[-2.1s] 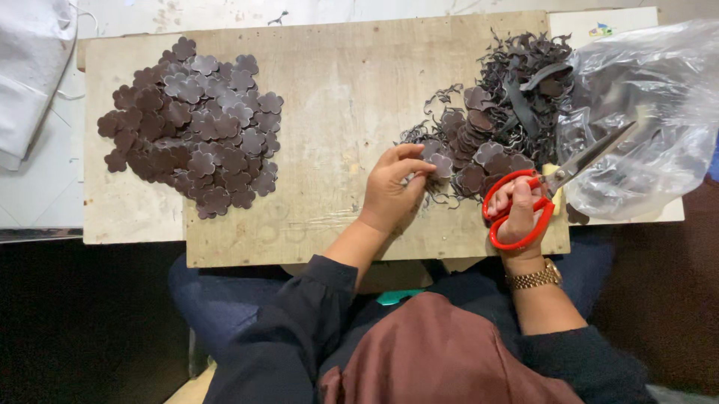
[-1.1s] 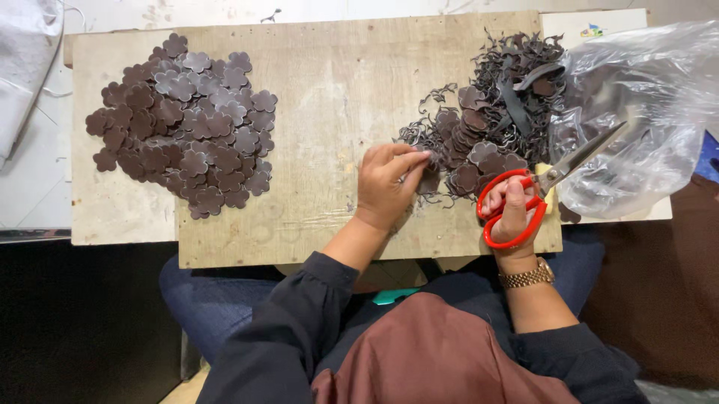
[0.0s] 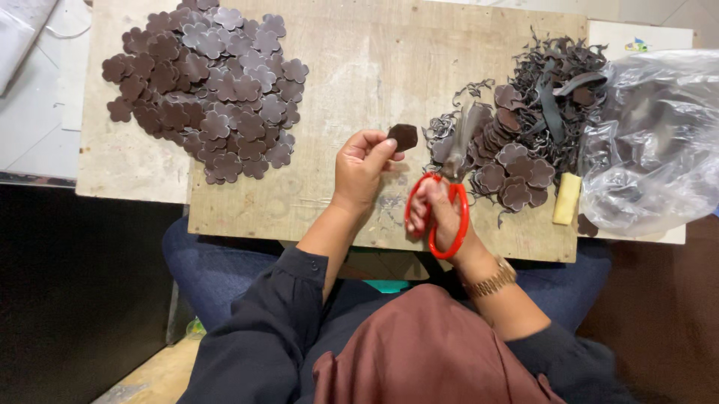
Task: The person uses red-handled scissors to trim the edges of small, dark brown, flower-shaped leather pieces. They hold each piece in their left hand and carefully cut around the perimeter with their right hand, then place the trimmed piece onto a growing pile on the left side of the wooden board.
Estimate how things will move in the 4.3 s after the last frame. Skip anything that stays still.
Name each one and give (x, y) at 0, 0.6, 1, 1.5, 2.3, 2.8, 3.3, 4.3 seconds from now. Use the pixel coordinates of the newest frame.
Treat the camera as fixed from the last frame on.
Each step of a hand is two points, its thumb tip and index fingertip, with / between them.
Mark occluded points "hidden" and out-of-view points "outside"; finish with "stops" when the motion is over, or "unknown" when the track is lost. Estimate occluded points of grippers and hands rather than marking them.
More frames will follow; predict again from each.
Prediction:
red-handled scissors: (451, 177) (496, 186) (542, 202) (461, 227) (440, 232) (439, 229) stops
brown flower-shaped leather piece: (402, 137) (446, 189) (452, 203) (429, 173) (425, 172) (416, 183) (416, 177) (409, 173)
left hand: (393, 136)/(391, 133) (417, 198)/(427, 203) (425, 210)/(434, 214) (415, 186)/(413, 157) (423, 188)/(404, 192) (422, 193)/(414, 191) (419, 185)/(411, 194) (413, 182)/(410, 183)
right hand: (426, 182)/(416, 195) (494, 203)/(450, 203) (479, 215)/(486, 209) (429, 256)/(433, 228) (432, 270)/(403, 236) (437, 251)/(403, 237) (435, 250)/(403, 249) (438, 242)/(417, 251)

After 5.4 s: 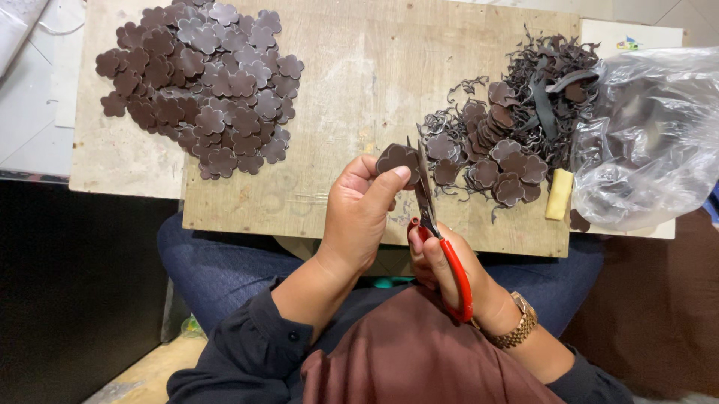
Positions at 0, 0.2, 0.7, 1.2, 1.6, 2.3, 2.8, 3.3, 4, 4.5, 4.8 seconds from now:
brown flower-shaped leather piece: (398, 165) (397, 163) (406, 171) (403, 172) (401, 172) (405, 174) (408, 174) (411, 180) (419, 190) stops
left hand: (402, 171)/(398, 177) (400, 171)/(396, 175) (407, 181)/(399, 181) (407, 182)/(397, 182) (401, 179)/(396, 176) (405, 183)/(395, 183) (410, 183)/(401, 185) (414, 186)/(406, 188) (419, 195)/(411, 200) stops
right hand: (430, 242)/(418, 256) (430, 243)/(419, 257) (435, 249)/(410, 252) (437, 245)/(415, 255) (433, 246)/(413, 256) (435, 247)/(413, 254) (434, 247)/(406, 252) (444, 251)/(409, 252) (450, 255)/(400, 241) (441, 237)/(413, 242) (442, 237)/(413, 243)

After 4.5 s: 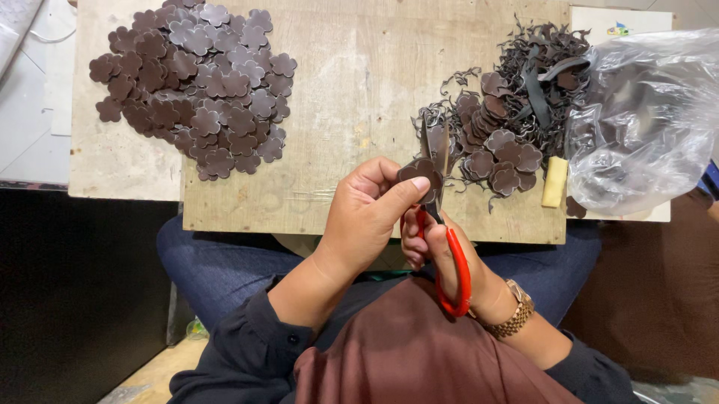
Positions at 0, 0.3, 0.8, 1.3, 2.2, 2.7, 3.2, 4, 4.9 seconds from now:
red-handled scissors: (434, 212) (432, 211) (429, 211) (425, 212) (419, 215) (419, 216) (420, 214) (416, 219) (420, 211)
brown flower-shaped leather piece: (418, 180) (416, 178) (409, 178) (400, 176) (390, 179) (390, 181) (389, 178) (379, 170) (394, 167)
left hand: (418, 182)/(409, 191) (415, 182)/(409, 189) (405, 177)/(403, 181) (397, 175)/(397, 178) (391, 176)/(388, 180) (394, 178)/(389, 183) (392, 176)/(388, 180) (380, 167)/(382, 173) (400, 178)/(405, 179)
right hand: (439, 228)/(412, 234) (439, 228)/(412, 236) (438, 228)/(415, 243) (434, 232)/(416, 248) (429, 237)/(408, 248) (427, 236)/(405, 246) (428, 232)/(412, 248) (423, 236)/(413, 253) (425, 231)/(405, 241)

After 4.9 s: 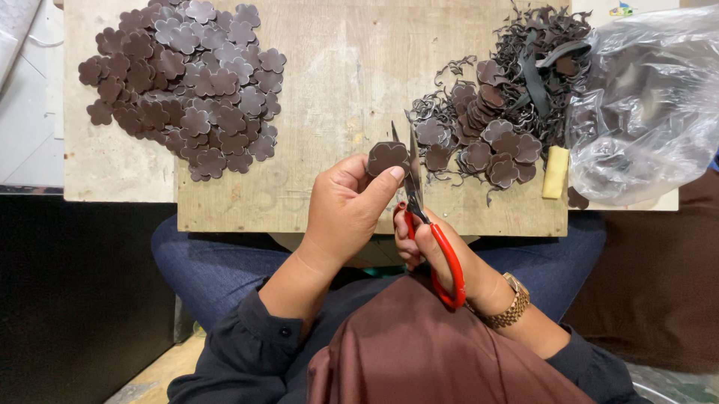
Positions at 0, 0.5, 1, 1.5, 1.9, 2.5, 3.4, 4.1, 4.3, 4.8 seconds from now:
left hand: (395, 173)/(399, 173) (393, 173)/(398, 172) (385, 169)/(391, 170) (387, 174)/(389, 180) (385, 171)/(388, 177) (381, 167)/(385, 173) (385, 169)/(386, 177) stops
right hand: (421, 227)/(402, 237) (426, 223)/(410, 240) (423, 227)/(410, 244) (421, 234)/(406, 243) (422, 227)/(411, 244) (421, 229)/(413, 246) (419, 225)/(411, 244) (420, 238)/(400, 240) (422, 235)/(405, 241) (420, 236)/(407, 243)

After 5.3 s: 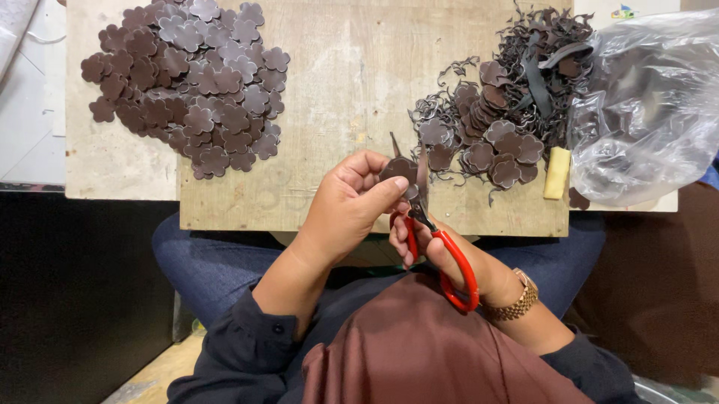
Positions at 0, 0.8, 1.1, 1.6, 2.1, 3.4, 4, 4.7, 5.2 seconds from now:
brown flower-shaped leather piece: (400, 176) (410, 177) (410, 177) (404, 177) (396, 174) (390, 178) (384, 177) stops
left hand: (398, 181)/(400, 177) (411, 181)/(405, 187) (411, 182)/(404, 187) (403, 178)/(402, 181) (394, 173)/(395, 175) (391, 177)/(389, 183) stops
right hand: (436, 243)/(394, 234) (431, 222)/(405, 232) (432, 220)/(410, 233) (434, 219)/(416, 237) (433, 220)/(416, 240) (424, 225)/(406, 240) stops

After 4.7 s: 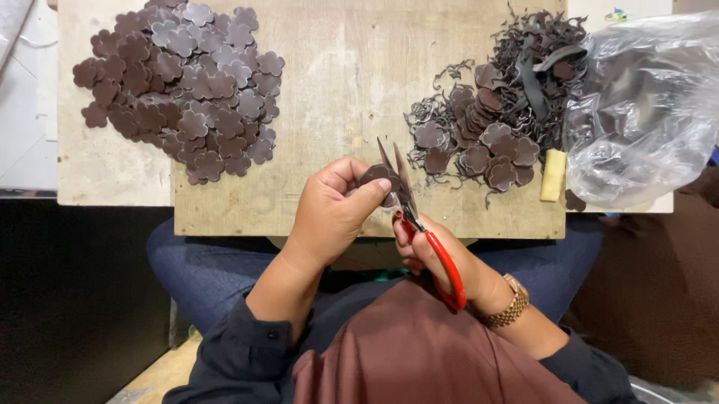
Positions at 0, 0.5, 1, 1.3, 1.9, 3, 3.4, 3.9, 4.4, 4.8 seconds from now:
brown flower-shaped leather piece: (379, 184) (380, 181) (375, 174) (371, 170) (372, 174) (369, 170) (377, 176) (379, 175) (385, 178) (396, 185)
left hand: (383, 184)/(382, 187) (381, 179)/(383, 183) (377, 174)/(376, 178) (375, 170)/(374, 171) (378, 176)/(375, 178) (370, 174)/(367, 178) (380, 180)/(375, 187) (380, 180)/(375, 186) (387, 183)/(382, 188) (396, 186)/(393, 192)

